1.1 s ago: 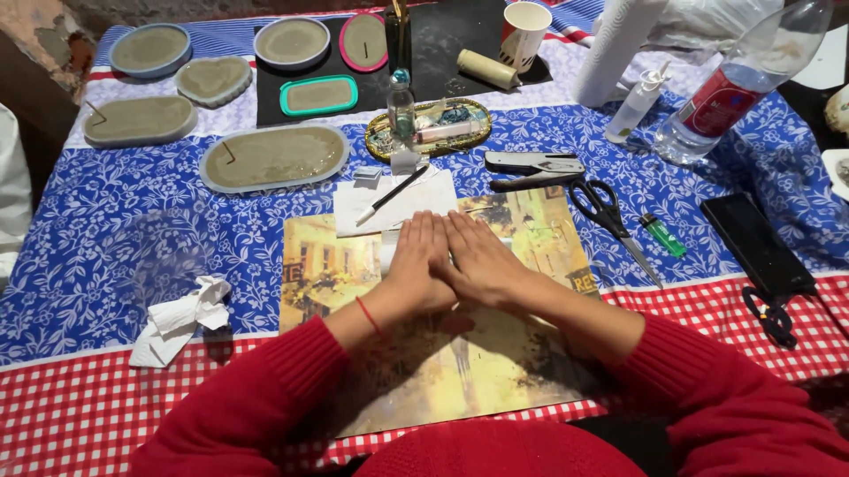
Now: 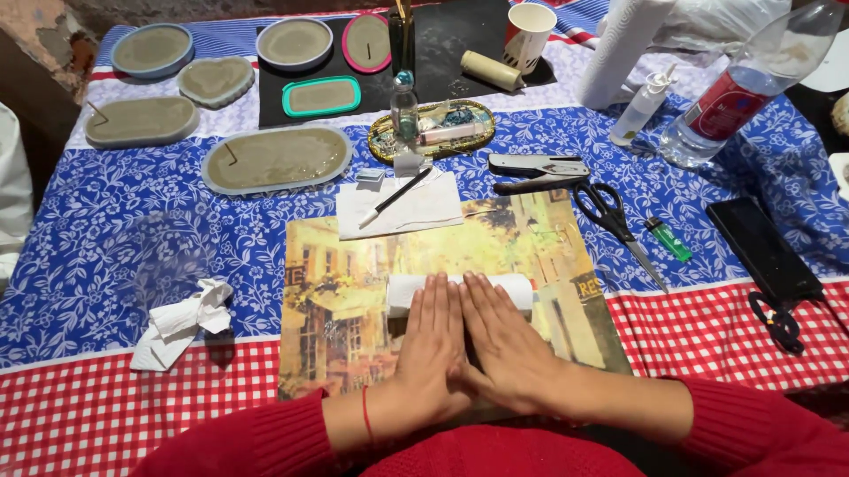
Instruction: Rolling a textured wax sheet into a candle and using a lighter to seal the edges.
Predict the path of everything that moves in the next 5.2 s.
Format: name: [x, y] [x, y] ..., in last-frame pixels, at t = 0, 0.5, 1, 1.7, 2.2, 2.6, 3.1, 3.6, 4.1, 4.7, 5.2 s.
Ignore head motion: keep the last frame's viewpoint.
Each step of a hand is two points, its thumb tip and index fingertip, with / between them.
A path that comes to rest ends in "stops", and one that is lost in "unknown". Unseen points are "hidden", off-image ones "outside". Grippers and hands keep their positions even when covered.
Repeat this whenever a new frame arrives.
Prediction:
white paper towel sheet: [459, 293] [450, 263] [451, 270] [452, 275] [455, 297] [446, 263] [453, 283] [453, 284] [450, 274] [447, 289] [447, 289]
left hand: [474, 368]/[450, 281] [470, 319]/[445, 230] [468, 312]/[443, 233] [468, 333]/[443, 248] [473, 380]/[447, 296] [467, 317]/[441, 229] [463, 362]/[445, 277] [459, 340]/[445, 271] [468, 329]/[443, 248] [364, 205]/[449, 209] [344, 229]/[432, 244]
right hand: [449, 356]/[466, 282] [439, 278]/[453, 232] [437, 299]/[454, 236] [445, 317]/[454, 249] [455, 382]/[464, 296] [439, 284]/[452, 229] [448, 353]/[461, 276] [451, 348]/[463, 273] [445, 311]/[456, 246] [410, 304]/[402, 228] [462, 282]/[460, 231]

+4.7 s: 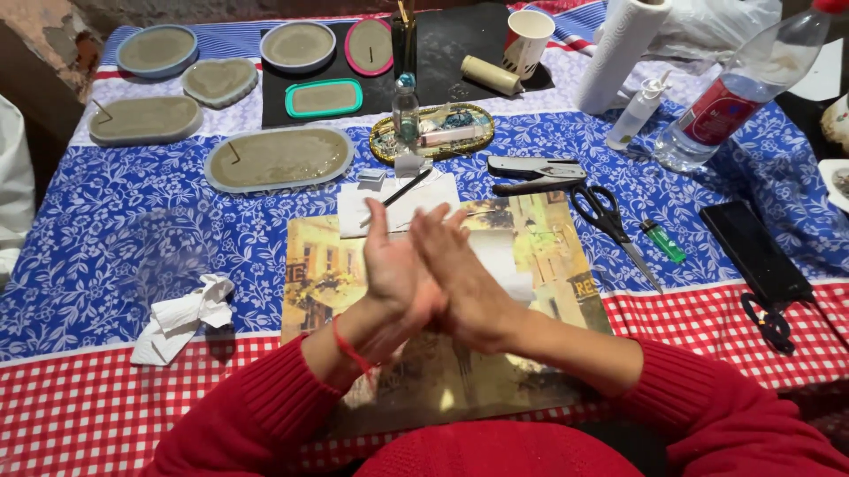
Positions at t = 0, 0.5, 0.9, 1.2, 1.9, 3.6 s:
left hand: [371, 203]/[454, 208] [350, 226]/[436, 243] [353, 220]/[451, 238] [365, 226]/[458, 244] [409, 265]/[447, 208] [392, 315]/[415, 253]
right hand: [416, 301]/[408, 226] [466, 280]/[465, 230] [450, 319]/[445, 248] [449, 330]/[439, 255] [515, 327]/[455, 254] unknown

